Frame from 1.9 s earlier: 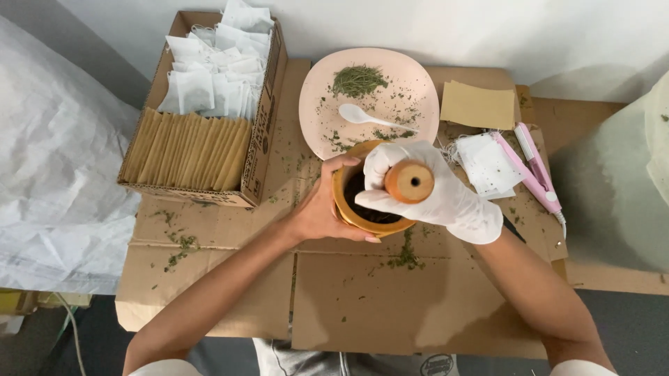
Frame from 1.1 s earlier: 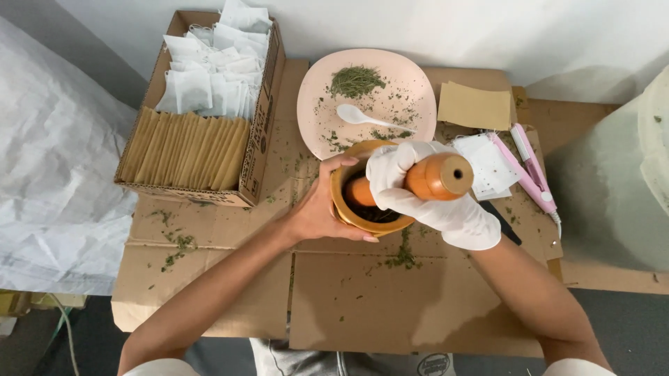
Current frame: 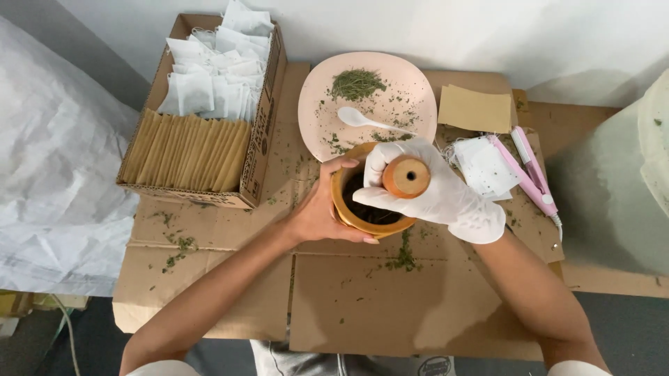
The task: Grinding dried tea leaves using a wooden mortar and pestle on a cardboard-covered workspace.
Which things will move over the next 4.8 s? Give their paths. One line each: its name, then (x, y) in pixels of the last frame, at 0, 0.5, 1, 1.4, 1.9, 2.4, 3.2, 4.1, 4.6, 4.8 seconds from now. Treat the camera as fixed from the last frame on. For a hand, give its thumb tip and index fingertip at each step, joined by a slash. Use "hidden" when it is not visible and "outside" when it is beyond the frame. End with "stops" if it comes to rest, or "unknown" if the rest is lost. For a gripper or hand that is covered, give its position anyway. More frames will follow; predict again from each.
wooden pestle: (398, 182) (411, 174) (409, 176) (402, 177) (407, 174) (400, 182) (404, 173) (403, 173) (420, 166) (412, 169)
right hand: (361, 208)/(373, 193) (360, 193)/(374, 182) (360, 188)/(374, 179) (358, 192)/(372, 184) (366, 194)/(377, 188) (363, 201)/(375, 191) (362, 185)/(374, 174) (360, 191)/(373, 184) (364, 192)/(379, 182) (370, 185)/(385, 177)

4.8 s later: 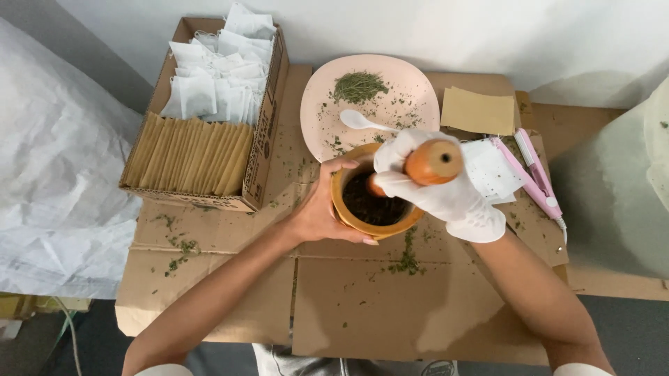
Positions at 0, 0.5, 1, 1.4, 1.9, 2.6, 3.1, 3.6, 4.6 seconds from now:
wooden pestle: (416, 171) (423, 169) (445, 163) (428, 168) (447, 163) (431, 141) (399, 162) (419, 170) (411, 168)
right hand: (374, 187)/(388, 179) (391, 162)/(403, 172) (407, 154)/(419, 168) (396, 156)/(410, 169) (405, 153)/(420, 170) (436, 100)/(437, 110) (400, 130)/(412, 153) (401, 153)/(418, 177) (425, 133)/(423, 164)

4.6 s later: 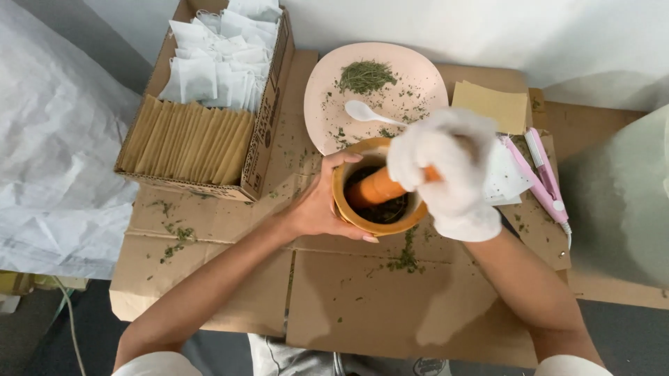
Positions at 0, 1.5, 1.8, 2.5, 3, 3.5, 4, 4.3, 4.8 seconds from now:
right hand: (435, 133)/(430, 166) (404, 143)/(415, 172) (400, 152)/(415, 177) (387, 155)/(400, 182) (416, 134)/(422, 164) (434, 136)/(432, 169) (412, 139)/(422, 171) (413, 139)/(417, 165) (401, 135)/(409, 159)

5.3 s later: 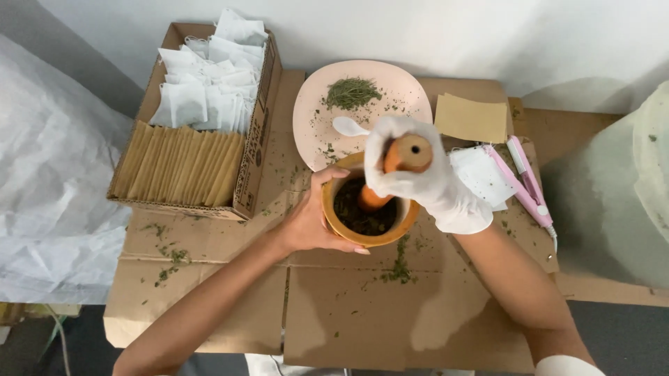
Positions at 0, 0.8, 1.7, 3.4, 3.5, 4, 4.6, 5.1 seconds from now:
wooden pestle: (395, 171) (408, 169) (419, 169) (437, 195) (409, 192) (417, 197) (414, 191) (409, 168)
left hand: (371, 252)/(353, 171) (367, 248)/(347, 171) (362, 246)/(343, 171) (364, 251)/(341, 159) (368, 250)/(347, 158) (363, 248)/(343, 158) (367, 249)/(347, 160) (370, 249)/(350, 163)
right hand: (377, 176)/(384, 164) (380, 162)/(390, 168) (408, 153)/(412, 146) (463, 181)/(476, 158) (469, 178)/(490, 168) (401, 170)/(417, 178) (444, 140)/(457, 169) (436, 121)/(451, 145)

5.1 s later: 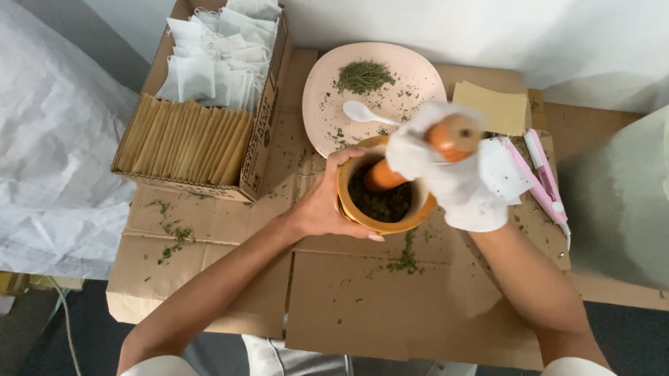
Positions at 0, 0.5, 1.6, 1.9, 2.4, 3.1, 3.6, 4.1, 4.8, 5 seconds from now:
wooden pestle: (425, 155) (435, 164) (435, 178) (433, 177) (443, 169) (425, 182) (455, 164) (452, 165) (456, 189) (431, 176)
right hand: (459, 104)/(472, 131) (462, 120)/(475, 141) (458, 151)/(471, 159) (442, 153)/(454, 158) (430, 162)/(440, 163) (400, 179)/(408, 174) (399, 173)/(413, 170) (441, 160)/(448, 156) (447, 179)/(452, 181) (420, 163)/(425, 164)

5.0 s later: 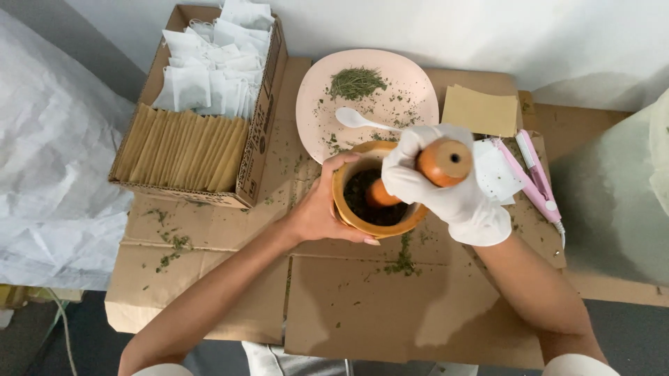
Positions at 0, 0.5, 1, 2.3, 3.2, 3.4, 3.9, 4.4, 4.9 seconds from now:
wooden pestle: (423, 174) (425, 171) (452, 162) (406, 169) (422, 180) (447, 169) (411, 186) (434, 169) (436, 173)
right hand: (412, 163)/(418, 163) (408, 178)/(415, 178) (403, 164)/(410, 163) (376, 165)/(393, 169) (397, 183)/(409, 181) (412, 167)/(422, 165) (374, 188)/(392, 185) (404, 155)/(421, 165) (395, 165)/(413, 174)

